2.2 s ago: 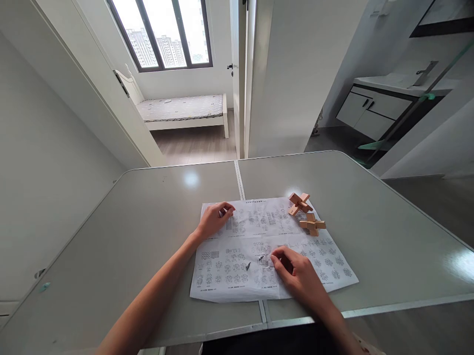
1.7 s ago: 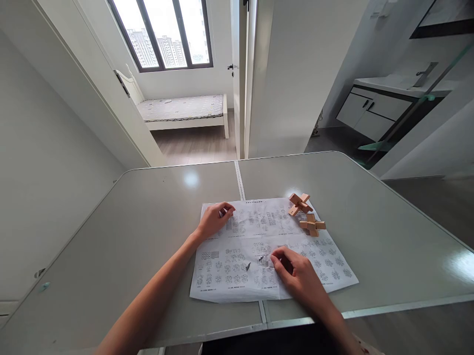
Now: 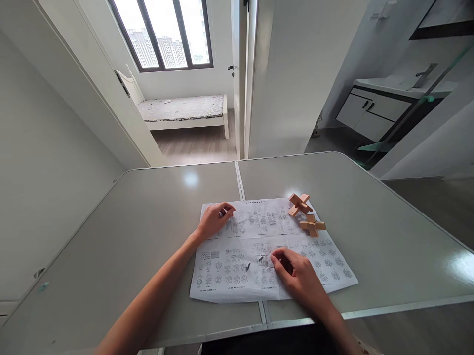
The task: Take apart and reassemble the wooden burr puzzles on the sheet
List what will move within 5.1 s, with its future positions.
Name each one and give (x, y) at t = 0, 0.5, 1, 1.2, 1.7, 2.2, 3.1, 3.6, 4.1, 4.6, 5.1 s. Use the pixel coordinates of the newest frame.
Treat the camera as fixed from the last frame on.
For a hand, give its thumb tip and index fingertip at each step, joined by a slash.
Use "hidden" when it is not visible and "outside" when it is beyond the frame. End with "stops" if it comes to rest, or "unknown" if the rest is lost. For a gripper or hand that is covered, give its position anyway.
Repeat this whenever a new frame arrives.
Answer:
brown slotted wooden puzzle slat: (300, 204) (300, 204) (300, 204) (300, 204) (300, 204) (300, 204) (300, 204) (302, 203) (305, 202) (302, 199) (279, 194)
right hand: (272, 257)/(272, 265) (272, 258)/(273, 265) (272, 258)/(273, 266) (272, 258)/(272, 265) (272, 257)/(272, 265) (271, 258)/(272, 265) (295, 199)/(287, 199) (291, 195)/(288, 194) (296, 195)/(289, 189) (294, 189)/(287, 187) (267, 200)/(262, 206)

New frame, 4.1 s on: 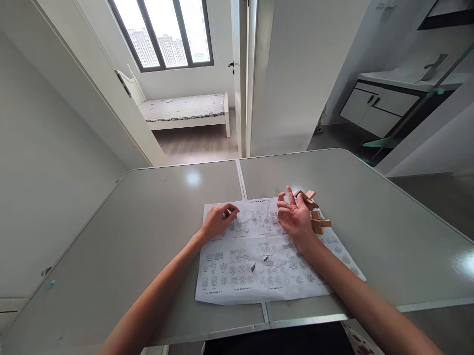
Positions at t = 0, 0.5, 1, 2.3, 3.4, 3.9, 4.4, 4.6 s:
brown slotted wooden puzzle slat: (308, 200) (305, 197) (281, 193) (249, 208) (249, 206) (250, 208) (252, 207) (253, 210)
left hand: (236, 212)/(238, 214) (235, 212)/(238, 214) (236, 212)/(238, 214) (238, 215)/(235, 221) (238, 214)/(233, 223) (241, 216)/(235, 224) (241, 215)/(240, 215) (242, 217)/(244, 214)
right hand: (298, 193)/(292, 187) (296, 187)/(289, 185) (269, 199)/(264, 204) (252, 217)/(253, 230) (252, 215)/(255, 229) (252, 214)/(252, 229) (260, 207)/(256, 210) (261, 206)/(258, 210)

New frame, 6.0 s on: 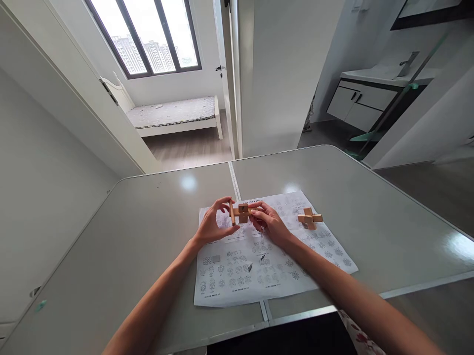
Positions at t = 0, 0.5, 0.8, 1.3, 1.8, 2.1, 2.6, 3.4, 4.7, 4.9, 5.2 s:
brown slotted wooden puzzle slat: (241, 212) (241, 211) (250, 208) (245, 212) (236, 216) (235, 221) (236, 222) (238, 223) (248, 223) (244, 211) (248, 209)
brown notched wooden puzzle slat: (244, 212) (245, 212) (255, 209) (250, 213) (241, 217) (238, 220) (239, 225) (238, 228) (234, 211) (220, 200) (217, 200)
left hand: (237, 225)/(233, 201) (236, 223)/(231, 200) (238, 223)/(230, 198) (241, 223)/(237, 203) (241, 227)/(245, 218) (238, 222)/(248, 218) (237, 222)/(248, 219) (238, 223)/(245, 223) (232, 214)/(236, 212) (222, 205)/(226, 206) (216, 203)/(214, 193)
right hand: (252, 211)/(251, 210) (256, 208)/(254, 208) (263, 204)/(261, 204) (258, 206)/(256, 208) (250, 214)/(247, 213) (247, 220)/(242, 219) (245, 225)/(242, 221) (244, 226)/(240, 222) (254, 216)/(248, 221) (253, 209)/(245, 209) (254, 210)/(248, 206)

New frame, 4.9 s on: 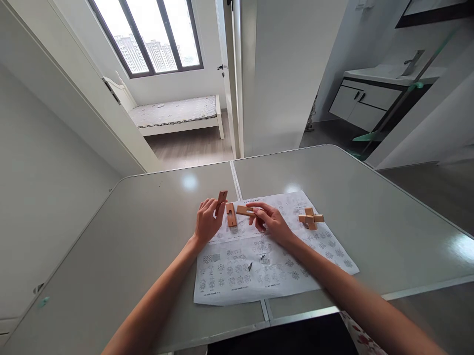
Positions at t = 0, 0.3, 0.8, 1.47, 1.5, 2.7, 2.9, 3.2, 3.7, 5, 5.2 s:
light wooden burr puzzle: (310, 219) (310, 219) (310, 219) (310, 219) (310, 219) (310, 219) (310, 219) (310, 219) (308, 219) (260, 248) (256, 242)
brown slotted wooden puzzle slat: (245, 211) (249, 208) (251, 209) (243, 214) (243, 214) (239, 224) (235, 223) (235, 221) (227, 214) stops
brown notched wooden puzzle slat: (231, 215) (231, 215) (231, 215) (232, 216) (232, 216) (228, 225) (229, 221) (229, 222) hidden (218, 217) (218, 217)
brown notched wooden puzzle slat: (221, 199) (218, 200) (222, 204) (224, 208) (224, 208) hidden hidden hidden hidden (210, 219) (210, 219)
left hand: (223, 204)/(226, 205) (217, 202)/(215, 192) (219, 206)/(219, 198) (231, 209)/(229, 200) (230, 208)/(228, 200) (230, 209)/(232, 206) (238, 219)/(238, 208) (242, 231)/(242, 213) (234, 217)/(230, 207) (260, 271)/(266, 238) (263, 263)/(261, 232)
right hand: (254, 208)/(246, 208) (255, 210)/(249, 205) (256, 212)/(252, 205) (248, 223)/(244, 210) (247, 223)/(244, 210) (243, 238)/(235, 224) (245, 237)/(240, 228) (249, 233)/(242, 226) (316, 224)/(315, 217) (269, 237)/(269, 237) (269, 235)/(268, 236)

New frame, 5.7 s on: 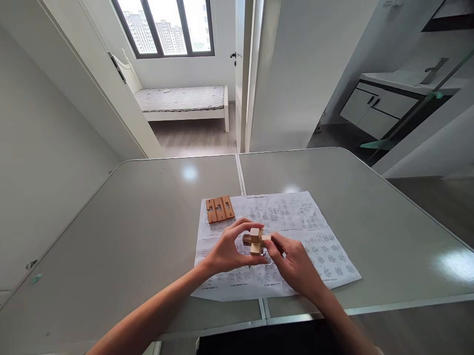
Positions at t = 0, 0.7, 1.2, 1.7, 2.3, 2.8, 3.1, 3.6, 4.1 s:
light wooden burr puzzle: (256, 241) (251, 237) (248, 235) (249, 231) (253, 230) (253, 232) (252, 233) (243, 238) (236, 235)
light wooden puzzle piece: hidden hidden hidden hidden hidden hidden (259, 233) (246, 217) (244, 207)
left hand: (270, 265)/(266, 230) (251, 232)/(258, 233) (246, 220)/(256, 230) (247, 226)/(249, 223) (260, 245)/(255, 218) (262, 251)/(258, 226) (258, 239)/(262, 226) (243, 217)/(256, 221) (240, 218)/(245, 219)
right hand: (265, 242)/(274, 258) (257, 243)/(263, 253) (256, 244)/(257, 245) (255, 241)/(255, 242) (264, 235)/(260, 238) (261, 242)/(269, 249) (260, 241)/(270, 244) (249, 219)/(247, 219) (245, 213)/(251, 218)

